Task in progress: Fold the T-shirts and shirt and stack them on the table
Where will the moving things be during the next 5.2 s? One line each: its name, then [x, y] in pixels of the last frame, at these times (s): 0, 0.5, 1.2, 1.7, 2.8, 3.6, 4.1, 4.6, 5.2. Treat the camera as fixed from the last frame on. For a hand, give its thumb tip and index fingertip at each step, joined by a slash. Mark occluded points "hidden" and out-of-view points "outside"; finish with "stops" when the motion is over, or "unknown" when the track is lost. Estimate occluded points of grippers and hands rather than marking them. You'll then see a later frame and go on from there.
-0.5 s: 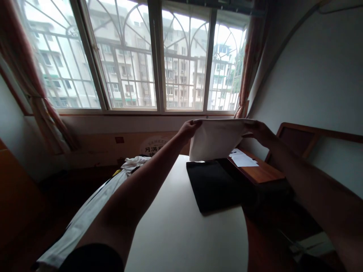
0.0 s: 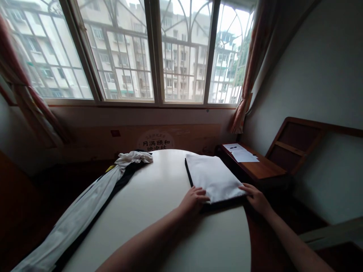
left hand: [206, 202]/[210, 204] [209, 203]/[214, 201] [204, 223]/[205, 203] [162, 214]/[159, 221] [153, 210]/[148, 221] [152, 210]/[143, 220] [150, 208]/[141, 218] stops
right hand: [248, 196]/[238, 188] [250, 195]/[240, 188] [217, 202]/[214, 190] [199, 207]/[198, 192] [177, 196]/[177, 210] [181, 195]/[183, 211] [179, 195]/[181, 209] stops

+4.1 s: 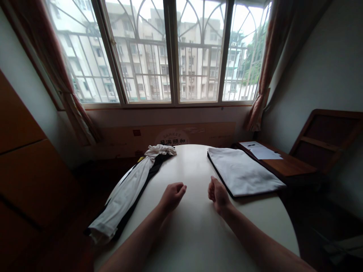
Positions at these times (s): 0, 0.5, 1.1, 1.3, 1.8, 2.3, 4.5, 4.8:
left hand: [186, 186]/[179, 194] [187, 187]/[179, 194] [187, 187]/[179, 194] [187, 187]/[179, 194] [187, 187]/[179, 195] [196, 193]/[188, 200] [215, 190]/[228, 183] [214, 196]/[226, 190]
right hand: [211, 176]/[214, 189] [210, 176]/[213, 189] [209, 176]/[213, 189] [209, 177]/[212, 189] [209, 177]/[213, 189] [205, 177]/[205, 191] [209, 167]/[205, 170] [214, 165]/[204, 173]

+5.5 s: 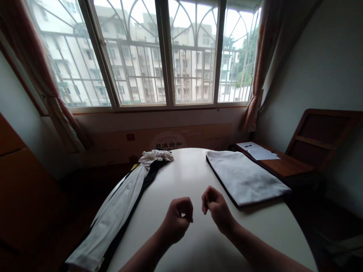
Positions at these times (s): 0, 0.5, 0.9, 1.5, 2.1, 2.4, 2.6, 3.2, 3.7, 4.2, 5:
left hand: [185, 222]/[188, 221] [187, 210]/[192, 206] [203, 209]/[203, 198] [201, 207]/[197, 214] [201, 206]/[193, 223] [190, 197]/[190, 218] [187, 193]/[185, 213] [187, 211]/[194, 206] [188, 210]/[192, 207] [186, 202]/[190, 200] [188, 203]/[189, 206]
right hand: [208, 207]/[207, 202] [212, 213]/[211, 207] [210, 197]/[207, 202] [193, 241]/[187, 256] [190, 236]/[187, 251] [198, 208]/[196, 226] [206, 191]/[201, 200] [207, 190]/[205, 195] [208, 190]/[205, 195] [209, 188]/[206, 192] [211, 186]/[207, 191]

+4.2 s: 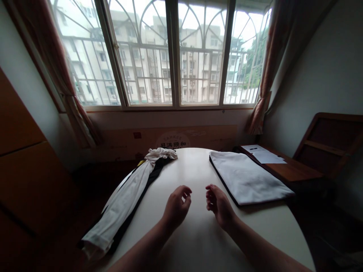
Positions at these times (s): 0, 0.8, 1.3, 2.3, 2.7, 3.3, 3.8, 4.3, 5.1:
off-white short-sleeved T-shirt: [124, 196] [124, 196] [124, 196] [135, 183] [137, 171] outside [205, 247] [204, 253] [190, 261]
left hand: [189, 197]/[192, 196] [190, 198]/[191, 200] [191, 198]/[192, 201] [149, 180]/[142, 178] [140, 163]/[141, 166] [190, 214]/[192, 215] [194, 202]/[192, 197] [193, 199]/[187, 205] [190, 204]/[190, 204]
right hand: [210, 184]/[208, 189] [212, 183]/[208, 188] [216, 181]/[209, 186] [215, 181]/[205, 181] [212, 183]/[205, 185] [201, 210]/[194, 191] [217, 190]/[210, 180] [212, 194]/[209, 190] [200, 219]/[197, 204]

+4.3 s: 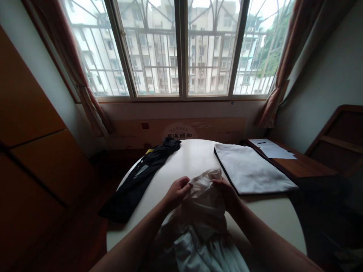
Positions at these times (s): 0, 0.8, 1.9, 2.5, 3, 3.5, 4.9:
off-white short-sleeved T-shirt: [200, 225] [188, 230] [198, 232] [205, 237] [209, 253] outside [269, 69]
left hand: [194, 184]/[189, 189] [191, 188]/[192, 188] [182, 245]/[196, 250] [193, 267]/[203, 260] [194, 260]/[202, 255] [166, 161]/[162, 161] unknown
right hand: [212, 181]/[210, 178] [199, 201]/[198, 189] [196, 196]/[191, 188] [198, 204]/[183, 193] [196, 202]/[183, 193] [247, 140]/[235, 127] unknown

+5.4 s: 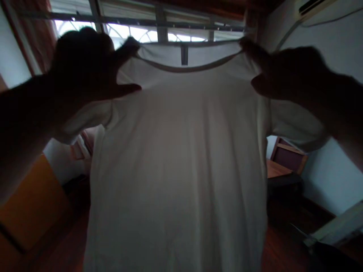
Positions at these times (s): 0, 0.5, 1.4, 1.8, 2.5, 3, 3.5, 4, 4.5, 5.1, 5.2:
off-white short-sleeved T-shirt: [181, 170] [184, 207] [185, 202] [184, 199] [183, 201] [178, 202] stops
right hand: [249, 74]/[260, 56] [209, 161]/[200, 153] [195, 163]/[194, 162] [187, 169]/[183, 164] [185, 169]/[189, 164] [183, 162]/[184, 156] [164, 169]/[161, 165] [168, 170]/[164, 167] [170, 168]/[167, 167] stops

